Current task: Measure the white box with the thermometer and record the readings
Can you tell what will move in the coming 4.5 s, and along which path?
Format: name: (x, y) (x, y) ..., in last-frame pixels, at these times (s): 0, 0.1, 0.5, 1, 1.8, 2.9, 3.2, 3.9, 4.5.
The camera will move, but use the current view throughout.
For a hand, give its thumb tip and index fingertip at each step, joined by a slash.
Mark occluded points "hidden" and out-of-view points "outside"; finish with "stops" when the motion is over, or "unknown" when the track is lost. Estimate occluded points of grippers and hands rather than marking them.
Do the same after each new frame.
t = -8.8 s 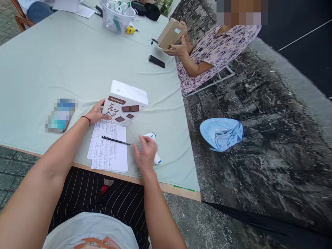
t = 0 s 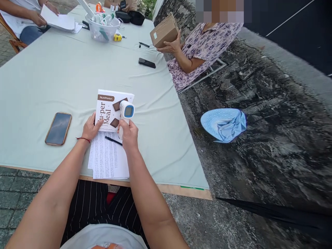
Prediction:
white and blue infrared thermometer: (126, 115) (125, 115) (126, 115) (132, 125) (154, 146) (149, 146) stops
black pen: (115, 141) (115, 141) (115, 141) (115, 141) (115, 141) (121, 148) (154, 167) (139, 180) (137, 179)
left hand: (103, 119)/(102, 114) (103, 120)/(102, 114) (103, 120)/(102, 114) (103, 120)/(101, 113) (102, 118)/(100, 112) (104, 122)/(100, 111) (108, 125)/(103, 111) (111, 129)/(103, 113) (112, 129)/(104, 113)
right hand: (120, 118)/(121, 124) (120, 119)/(120, 123) (120, 118)/(120, 122) (125, 131)/(124, 131) (147, 152)/(148, 147) (130, 153)/(129, 153) (135, 164)/(135, 164) (122, 171)/(121, 174) (122, 171)/(121, 176)

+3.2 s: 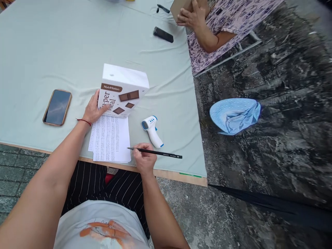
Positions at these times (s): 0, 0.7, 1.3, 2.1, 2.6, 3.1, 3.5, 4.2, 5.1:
white and blue infrared thermometer: (152, 131) (152, 131) (152, 131) (152, 131) (152, 131) (152, 131) (152, 131) (152, 131) (134, 110)
black pen: (155, 152) (137, 164) (135, 163) (137, 162) (136, 162) (139, 162) (137, 163) (119, 138) (114, 134)
left hand: (109, 107)/(104, 92) (113, 112)/(105, 93) (113, 112)/(106, 93) (113, 112)/(105, 93) (113, 112)/(105, 93) (112, 111)/(105, 93) (112, 111)/(105, 93) (107, 102)/(103, 93) (105, 100)/(103, 94)
right hand: (135, 148)/(135, 149) (122, 155)/(120, 157) (121, 155)/(120, 159) (122, 156)/(121, 159) (123, 155)/(121, 158) (123, 155)/(122, 158) (123, 155)/(122, 158) (128, 139)/(127, 131) (128, 116)/(128, 122)

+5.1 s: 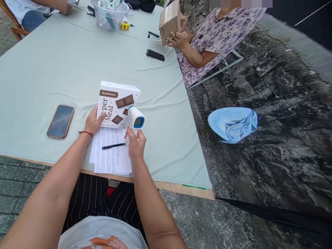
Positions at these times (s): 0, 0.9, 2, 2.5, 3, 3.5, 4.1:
white Super Meal box: (117, 104) (117, 105) (118, 104) (118, 106) (120, 107) (124, 106) (124, 106)
white and blue infrared thermometer: (134, 122) (129, 114) (164, 143) (151, 145) (152, 148) stops
black pen: (115, 145) (115, 145) (115, 145) (115, 145) (117, 145) (151, 170) (139, 175)
left hand: (106, 113)/(104, 107) (107, 113)/(105, 109) (106, 112)/(104, 107) (112, 122)/(104, 108) (113, 123)/(106, 110) stops
right hand: (128, 128)/(128, 133) (122, 118)/(122, 117) (153, 149)/(152, 148) (146, 151)/(153, 144) (129, 145)/(126, 140) (131, 164)/(131, 165) (124, 167)/(123, 172)

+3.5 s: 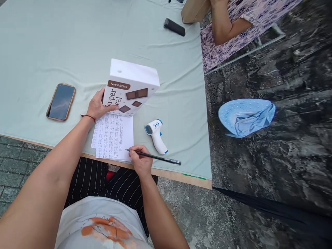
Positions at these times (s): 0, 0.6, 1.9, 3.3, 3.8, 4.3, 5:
white Super Meal box: (130, 88) (130, 87) (130, 88) (129, 87) (124, 86) (121, 87) (119, 86)
white and blue infrared thermometer: (156, 136) (156, 136) (156, 136) (156, 136) (156, 136) (148, 121) (133, 91)
black pen: (154, 156) (140, 161) (141, 160) (141, 165) (117, 124) (115, 116) (115, 116)
left hand: (118, 109)/(111, 90) (119, 108)/(111, 91) (119, 108)/(111, 91) (117, 106)/(110, 90) (113, 99)/(107, 89) (107, 94)/(105, 87) (108, 95)/(105, 88)
right hand: (132, 150)/(131, 151) (124, 153)/(123, 158) (125, 153)/(124, 157) (131, 149)/(128, 147) (131, 132)/(132, 122) (142, 123)/(141, 125) (126, 93)/(124, 102)

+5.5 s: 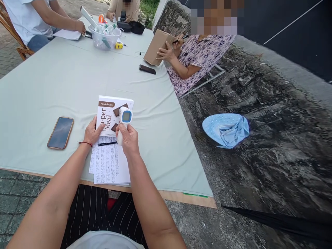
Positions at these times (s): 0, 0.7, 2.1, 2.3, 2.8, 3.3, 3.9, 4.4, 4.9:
white Super Meal box: (113, 116) (113, 116) (119, 116) (120, 117) (122, 114) stops
white and blue infrared thermometer: (124, 122) (148, 147) (152, 153) stops
black pen: (109, 143) (109, 143) (113, 144) (136, 147) (146, 187) (142, 188) stops
left hand: (104, 124)/(102, 117) (107, 127)/(102, 119) (110, 130)/(103, 117) (113, 133)/(104, 117) stops
right hand: (119, 123)/(118, 129) (142, 153)/(139, 153) (123, 147)/(120, 146) (131, 158)/(132, 159) (126, 178)/(125, 179) (124, 179)/(124, 183) stops

